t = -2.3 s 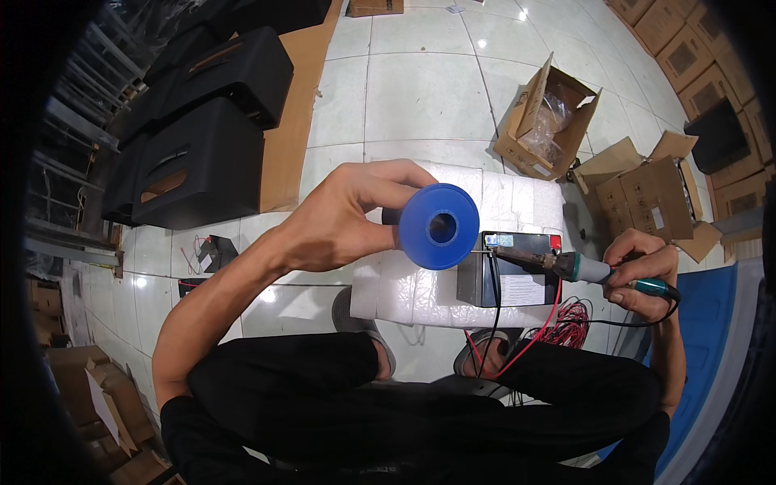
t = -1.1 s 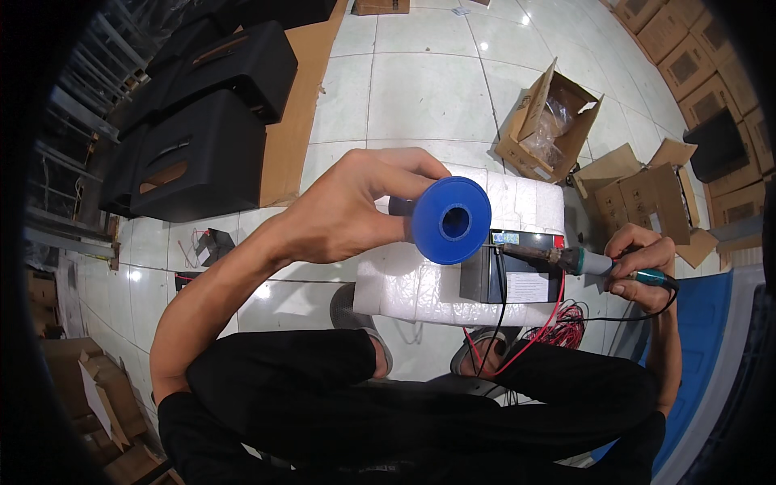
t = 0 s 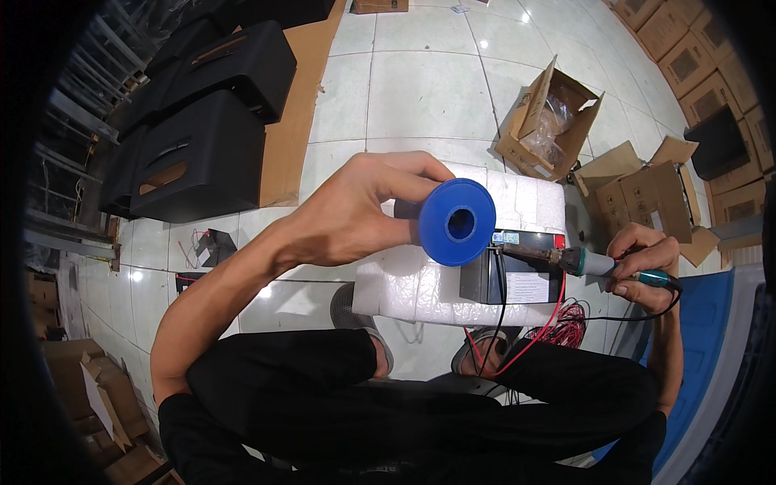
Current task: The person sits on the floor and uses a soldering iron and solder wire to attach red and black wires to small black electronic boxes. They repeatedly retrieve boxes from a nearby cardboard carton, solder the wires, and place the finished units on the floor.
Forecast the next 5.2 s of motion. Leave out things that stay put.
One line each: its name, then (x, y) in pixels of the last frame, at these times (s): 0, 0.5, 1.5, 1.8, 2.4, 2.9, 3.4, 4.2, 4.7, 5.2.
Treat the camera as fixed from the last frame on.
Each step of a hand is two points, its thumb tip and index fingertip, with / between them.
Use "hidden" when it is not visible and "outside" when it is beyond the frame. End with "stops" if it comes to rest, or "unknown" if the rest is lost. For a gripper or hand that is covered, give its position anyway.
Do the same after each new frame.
blue solder wire spool: (455, 222) (437, 189) (442, 191) (443, 193) (443, 194) (444, 195) (434, 180) (419, 157) (417, 157) (337, 151)
green-handled soldering iron: (595, 263) (595, 263) (595, 267) (595, 267) (595, 267) (595, 265) (595, 261) (611, 243) (600, 250) (665, 186)
left hand: (438, 248)/(463, 218) (422, 223)/(445, 185) stops
right hand: (616, 297)/(611, 275) (616, 297)/(611, 275) (612, 299)/(611, 282) (612, 299)/(611, 282) (612, 299)/(611, 283) (613, 299)/(612, 286) (614, 298)/(613, 283) (642, 276)/(636, 258) (631, 279)/(623, 259) (676, 214)/(672, 193)

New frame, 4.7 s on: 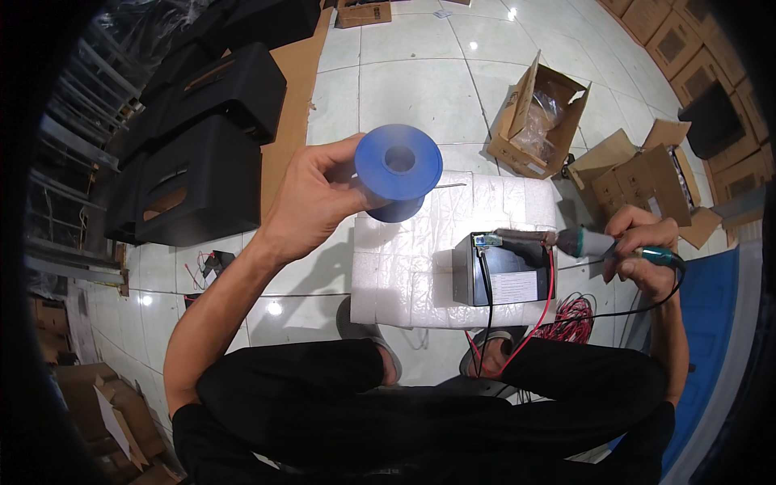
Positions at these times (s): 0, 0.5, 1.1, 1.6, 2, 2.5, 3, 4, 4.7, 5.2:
blue solder wire spool: (396, 170) (341, 168) hidden hidden hidden hidden (326, 274) (317, 275) stops
green-handled soldering iron: (588, 244) (649, 169) (656, 340) (647, 332) (636, 315) (606, 284) (609, 274) (622, 282) stops
left hand: (391, 193)/(399, 158) (320, 151)/(332, 154) (306, 199)/(313, 208) (303, 241)/(306, 243) (304, 255)/(304, 256) (305, 276)/(300, 272) (326, 285)/(323, 278) (329, 282)/(313, 275) (262, 235)/(249, 217) (481, 314)/(468, 220)
right hand: (624, 271)/(614, 251) (669, 198)/(663, 178) (665, 334)/(668, 332) (654, 331)/(655, 329) (634, 318)/(641, 315) (600, 293)/(602, 287) (616, 285)/(618, 280) (493, 318)/(517, 322) (525, 329)/(542, 357) (543, 399)/(574, 391)

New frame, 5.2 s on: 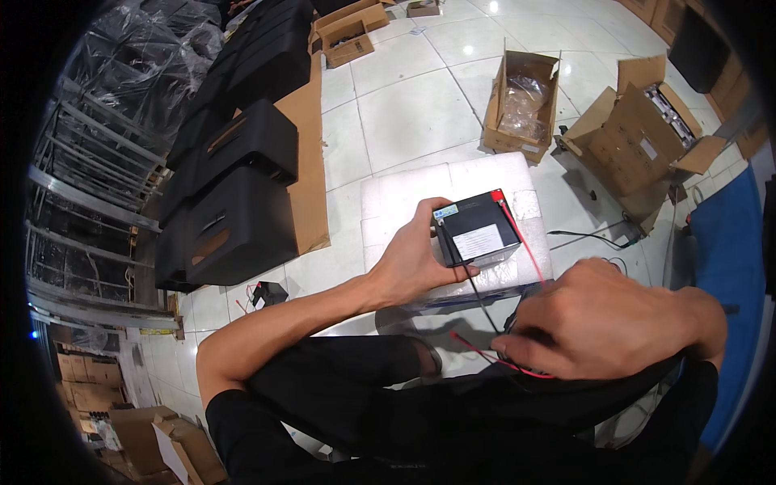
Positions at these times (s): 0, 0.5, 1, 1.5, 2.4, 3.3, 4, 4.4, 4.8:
black battery with red and black wires: (475, 230) (474, 232) (482, 231) (487, 221) (493, 222) (492, 222) (520, 207) (524, 195) (528, 194)
left hand: (474, 280)/(449, 202) (468, 276)/(446, 216) (475, 276)/(451, 218) (495, 261)/(467, 217) (496, 264)/(469, 217) (494, 263)/(467, 217) (514, 251)/(485, 202) (519, 241)/(487, 194) (523, 239)/(488, 194)
right hand: (516, 334)/(560, 330) (514, 252)/(538, 257) (525, 247)/(545, 254) (485, 234)/(509, 219) (504, 205)/(520, 220) (509, 203)/(528, 221) (547, 169)/(553, 194) (552, 159)/(555, 184) (555, 154)/(558, 179)

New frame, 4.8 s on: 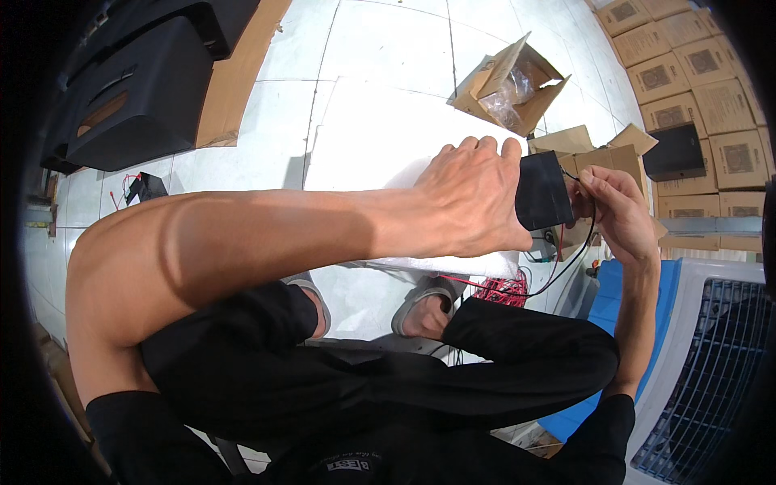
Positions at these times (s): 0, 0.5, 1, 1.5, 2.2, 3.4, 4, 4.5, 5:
black battery with red and black wires: (542, 190) (530, 190) (527, 186) (518, 176) (508, 178) (483, 204) (478, 199) (484, 200) (474, 200)
left hand: (516, 232)/(491, 165) (502, 236)/(481, 168) (503, 232)/(477, 166) (501, 222)/(472, 156) (478, 223)/(456, 158) (435, 245)/(428, 167) (438, 243)/(433, 171) (447, 242)/(435, 176) (439, 242)/(435, 172)
right hand: (587, 171)/(573, 193) (582, 176)/(574, 189) (558, 188)/(558, 199) (559, 171)/(561, 196) (561, 172)/(549, 195) (538, 212)/(537, 228) (482, 226)/(503, 227) (492, 225)/(504, 231) (529, 212)/(535, 223)

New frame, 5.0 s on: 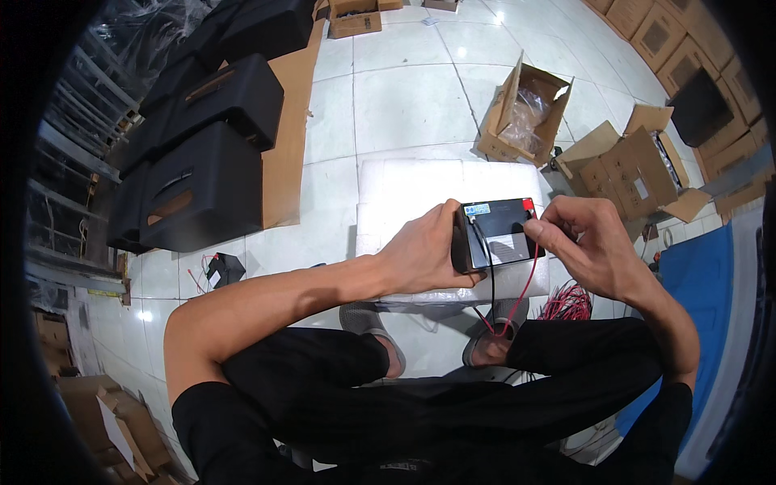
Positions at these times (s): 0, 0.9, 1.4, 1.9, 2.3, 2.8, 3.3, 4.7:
black battery with red and black wires: (495, 234) (503, 237) (502, 234) (528, 194) (474, 72) (178, 239) (238, 288) (231, 299)
left hand: (472, 276)/(457, 219) (481, 274)/(462, 225) (480, 279)/(464, 217) (509, 253)/(488, 187) (473, 127)/(413, 83) (199, 244)/(171, 256) (253, 299)/(225, 298) (240, 304)/(212, 313)
right hand: (524, 235)/(540, 242) (506, 230)/(518, 242) (511, 236)/(528, 249) (597, 132)/(596, 153) (599, 121)/(598, 140) (594, 134)/(591, 153) (575, 134)/(577, 153) (586, 163)/(586, 178)

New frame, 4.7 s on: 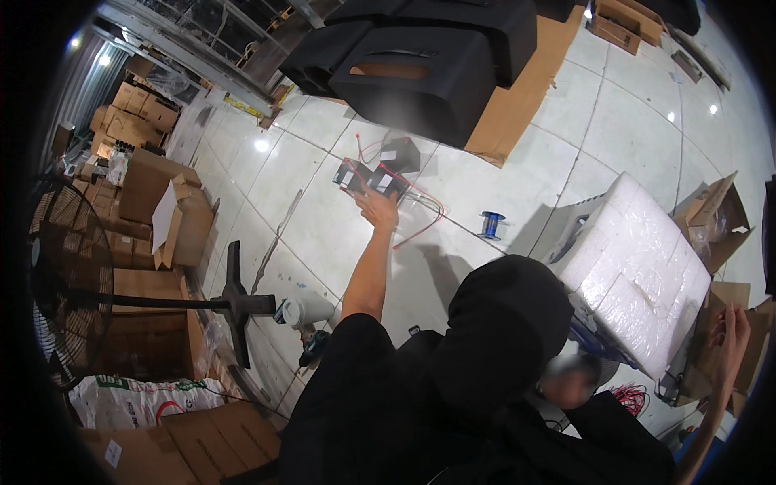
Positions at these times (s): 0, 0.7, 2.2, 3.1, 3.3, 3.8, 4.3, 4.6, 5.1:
black battery with red and black wires: (387, 184) (375, 178) (563, 264) (563, 264) (563, 264) hidden hidden hidden hidden
open cardboard carton of batteries: (724, 346) (724, 346) (724, 346) (724, 346) (724, 346) (724, 346) (739, 351) stops
left hand: (393, 194)/(360, 184) (376, 188)/(350, 180) unknown
right hand: (731, 307)/(722, 317) (725, 298)/(718, 311) (714, 299)/(707, 305) (681, 309)/(681, 308) (679, 307)/(679, 309) unknown

